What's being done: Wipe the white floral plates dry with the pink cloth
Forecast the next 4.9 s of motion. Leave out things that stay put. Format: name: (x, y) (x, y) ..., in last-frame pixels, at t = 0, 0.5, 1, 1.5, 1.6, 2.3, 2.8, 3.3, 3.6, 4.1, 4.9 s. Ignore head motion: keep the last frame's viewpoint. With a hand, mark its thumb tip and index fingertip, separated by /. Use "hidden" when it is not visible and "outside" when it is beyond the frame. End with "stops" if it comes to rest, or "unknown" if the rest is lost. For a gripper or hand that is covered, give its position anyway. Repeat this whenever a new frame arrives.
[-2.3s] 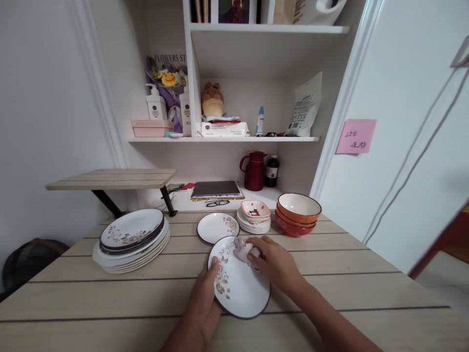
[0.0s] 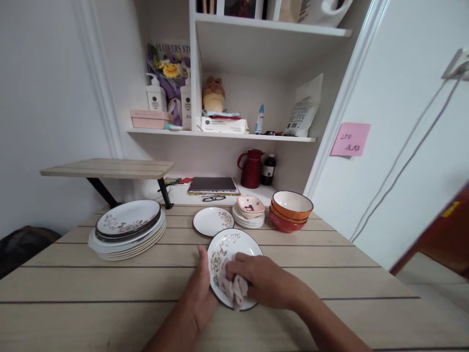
pink cloth: (234, 287) (247, 244) (227, 269) (253, 262) (255, 276) (267, 231) (243, 274) (240, 269) (241, 265) stops
white plate with small flowers: (235, 269) (241, 271) (234, 269) (236, 275) (236, 276) (222, 259) (199, 242) (206, 236) (209, 233) (214, 230) (215, 221)
left hand: (209, 246)/(233, 246) (219, 246)/(231, 245) (215, 245)/(231, 245) (225, 255)/(227, 248) (225, 256)/(227, 249) (211, 253)/(211, 245) (190, 243)/(191, 234) (193, 235)/(199, 225) (197, 236)/(201, 227) (210, 241)/(206, 233) (213, 253)/(210, 249)
right hand: (244, 289)/(229, 283) (257, 252)/(246, 239) (239, 279)/(232, 270) (262, 268)/(253, 266) (262, 280)/(253, 279) (260, 233)/(262, 227) (229, 247)/(225, 260) (228, 247)/(227, 254) (231, 244)/(228, 250) (234, 242)/(227, 242) (231, 244)/(232, 247)

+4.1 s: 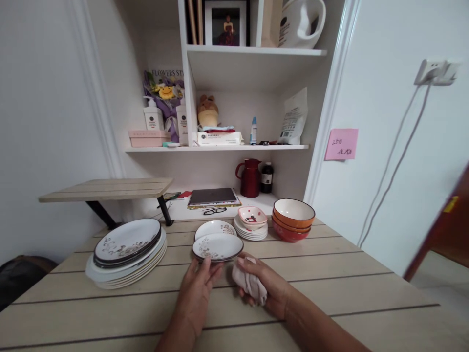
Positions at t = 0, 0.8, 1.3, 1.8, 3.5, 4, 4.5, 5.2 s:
pink cloth: (249, 282) (247, 283) (247, 284) (248, 285) (242, 294) (244, 293) (244, 296) (200, 290)
white plate with small flowers: (218, 247) (218, 235) stops
white plate with large flower: (128, 240) (128, 240) (128, 240) (128, 240) (131, 242) (126, 242) (131, 240) (152, 276)
left hand: (214, 259)/(210, 250) (218, 272)/(215, 268) (208, 269)/(210, 259) (210, 268)/(211, 259) (146, 254)/(150, 251) (140, 257)/(144, 240) (135, 255)/(142, 254) (156, 307)/(165, 302)
right hand: (238, 259)/(231, 258) (236, 261)/(238, 264) (234, 262)/(232, 256) (233, 265)/(230, 260) (229, 280)/(224, 274) (230, 278)/(224, 273) (230, 280)/(223, 276) (189, 259)/(179, 281)

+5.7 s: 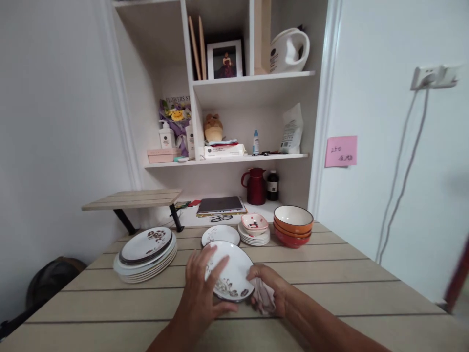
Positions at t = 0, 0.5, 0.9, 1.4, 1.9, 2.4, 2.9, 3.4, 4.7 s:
pink cloth: (262, 295) (279, 288) (274, 286) (265, 268) (251, 265) (252, 270) (254, 257) (231, 273) (251, 293)
white plate with large flower: (229, 271) (244, 263) (237, 272) (239, 274) (251, 286) (248, 282) (250, 284) (252, 284) (246, 279)
left hand: (236, 309)/(225, 263) (218, 249)/(225, 244) (230, 271)/(233, 264) (234, 275)/(235, 262) (244, 287)/(248, 265) (245, 280)/(248, 265) (244, 293)/(249, 265) (248, 298)/(248, 275) (228, 263)/(248, 263)
right hand: (245, 275)/(240, 287) (262, 271)/(254, 271) (259, 259)/(256, 255) (272, 264)/(268, 235) (258, 276)/(250, 248) (264, 278)/(244, 267) (258, 264)/(248, 256) (247, 286)/(227, 277) (261, 300)/(242, 293)

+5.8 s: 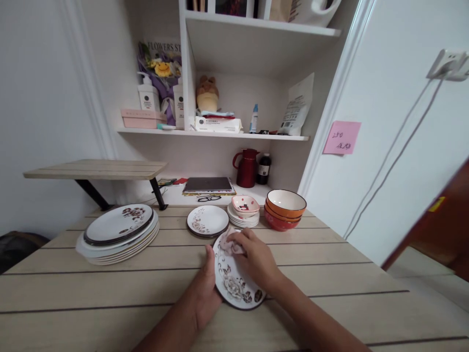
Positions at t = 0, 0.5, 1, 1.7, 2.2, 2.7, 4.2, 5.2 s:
pink cloth: (232, 242) (225, 266) (258, 277) (247, 243) (227, 261) (235, 235) (225, 264) (241, 293)
right hand: (241, 257)/(229, 245) (233, 274)/(218, 265) (271, 286)/(255, 285) (256, 252)/(245, 249) (243, 273)/(223, 266) (243, 248)/(232, 240) (236, 275)/(221, 269) (251, 294)/(236, 292)

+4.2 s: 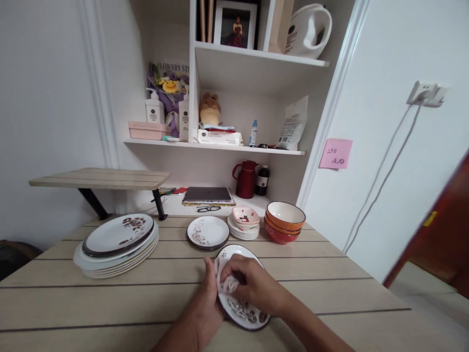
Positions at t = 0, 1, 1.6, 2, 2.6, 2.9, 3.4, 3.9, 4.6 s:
pink cloth: (227, 279) (244, 310) (240, 271) (229, 250) (245, 296) (228, 270) (233, 289) (235, 249) (242, 319)
white plate with large flower: (243, 286) (237, 278) (235, 280) (240, 283) (236, 278) (240, 281) (238, 279) (244, 287) (244, 290)
right hand: (238, 291)/(223, 284) (254, 311)/(238, 309) (252, 286)/(239, 276) (241, 266)/(229, 258) (257, 308)/(246, 303) (240, 283)/(226, 273) (243, 300)/(230, 294) (243, 263)/(233, 255) (260, 326)/(246, 338)

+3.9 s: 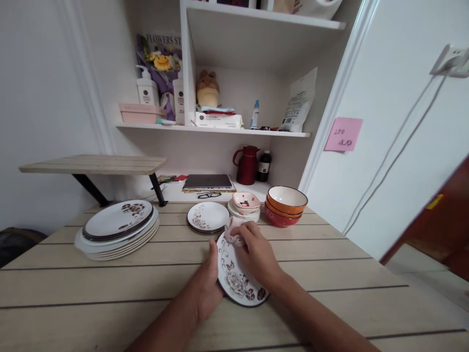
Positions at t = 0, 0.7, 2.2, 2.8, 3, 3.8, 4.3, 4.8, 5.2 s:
pink cloth: (234, 232) (241, 295) (244, 286) (252, 240) (260, 273) (256, 283) (247, 235) (235, 275) (241, 235)
right hand: (242, 244)/(232, 237) (258, 301)/(244, 312) (256, 298)/(240, 295) (262, 249)/(252, 243) (269, 280)/(259, 277) (266, 285)/(252, 285) (255, 245)/(246, 238) (250, 287)/(231, 280) (249, 245)/(239, 239)

